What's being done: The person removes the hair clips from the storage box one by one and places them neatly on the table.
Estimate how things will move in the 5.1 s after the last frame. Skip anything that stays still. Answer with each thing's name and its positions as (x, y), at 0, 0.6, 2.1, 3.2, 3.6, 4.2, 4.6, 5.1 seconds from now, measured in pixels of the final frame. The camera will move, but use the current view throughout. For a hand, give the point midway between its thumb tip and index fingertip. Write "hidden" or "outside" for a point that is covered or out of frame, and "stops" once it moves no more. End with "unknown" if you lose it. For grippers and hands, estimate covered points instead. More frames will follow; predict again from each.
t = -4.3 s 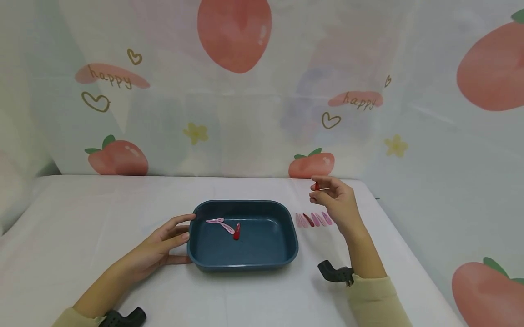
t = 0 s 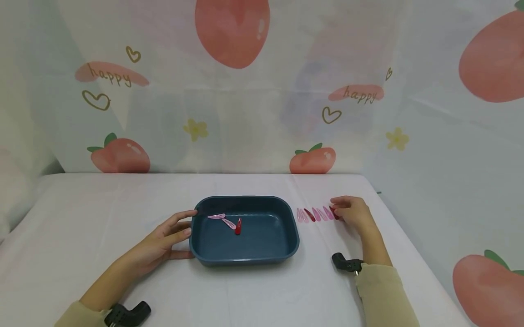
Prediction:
red hair clip: (238, 227) (238, 227) (238, 227) hidden hidden hidden (250, 219) (258, 208)
right hand: (342, 205) (316, 187) (249, 222) (252, 232) (255, 228) (254, 221) (257, 215) (264, 206)

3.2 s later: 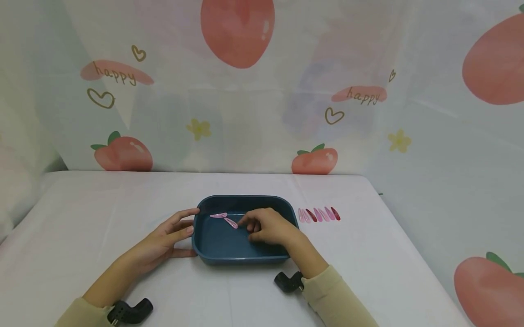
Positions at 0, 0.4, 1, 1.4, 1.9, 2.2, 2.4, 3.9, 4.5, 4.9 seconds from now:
red hair clip: hidden hidden hidden (252, 218) (260, 208) (265, 206) (271, 205) (310, 194) (322, 192) (329, 192)
right hand: (253, 231) (256, 227) (256, 221) (259, 214) (266, 206) (271, 205) (277, 202) (318, 188) (329, 185) (336, 184)

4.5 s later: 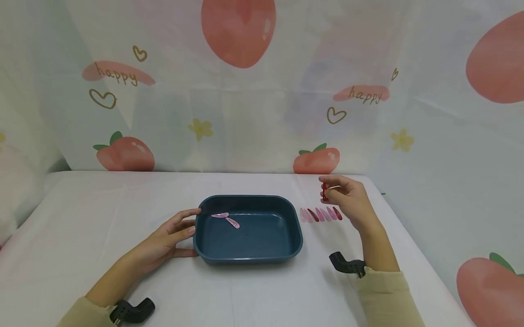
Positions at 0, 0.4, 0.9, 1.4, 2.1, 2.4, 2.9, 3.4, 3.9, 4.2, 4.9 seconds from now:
red hair clip: (324, 192) (331, 192) (338, 192) (344, 194) (346, 201) (344, 206) (344, 211) stops
right hand: (331, 184) (338, 184) (346, 185) (351, 187) (354, 193) (352, 200) (351, 203) (353, 204) (338, 192) (321, 189) (272, 186)

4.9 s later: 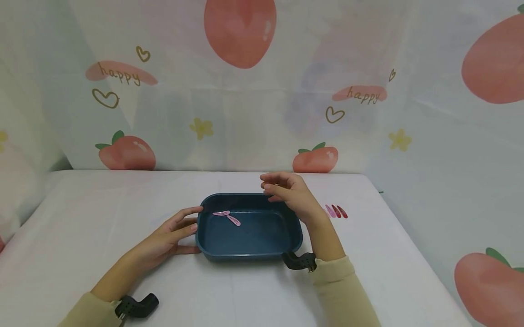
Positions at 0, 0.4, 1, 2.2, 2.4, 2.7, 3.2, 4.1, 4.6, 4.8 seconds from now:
pink hair clip: (234, 220) (234, 220) (233, 220) (234, 234) (235, 229) (236, 229) (236, 233) (289, 199) (301, 192) (307, 190)
right hand: (272, 184) (255, 198) (245, 220) (242, 239) (246, 234) (245, 231) (244, 231) (293, 196) (306, 189) (312, 186)

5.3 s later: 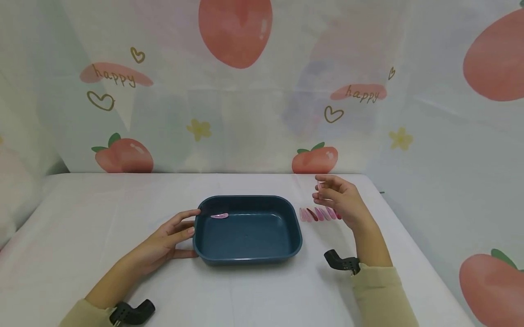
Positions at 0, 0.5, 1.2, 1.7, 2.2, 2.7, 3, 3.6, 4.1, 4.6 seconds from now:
pink hair clip: (319, 188) (326, 190) (333, 191) (337, 196) (348, 203) (346, 209) stops
right hand: (324, 183) (332, 182) (340, 184) (345, 187) (354, 197) (355, 203) (355, 203) (313, 187) (263, 192) (237, 193)

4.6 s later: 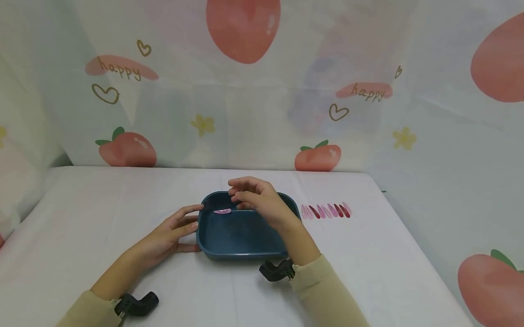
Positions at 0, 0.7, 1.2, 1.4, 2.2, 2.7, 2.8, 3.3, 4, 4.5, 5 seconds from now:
pink hair clip: (223, 211) (222, 211) (229, 229) (229, 236) (231, 237) (226, 226) (226, 221) (227, 210) (235, 206) (239, 204) (258, 192)
right hand: (241, 189) (230, 218) (232, 230) (234, 235) (236, 234) (234, 226) (233, 221) (234, 207) (241, 203) (245, 202) (263, 193)

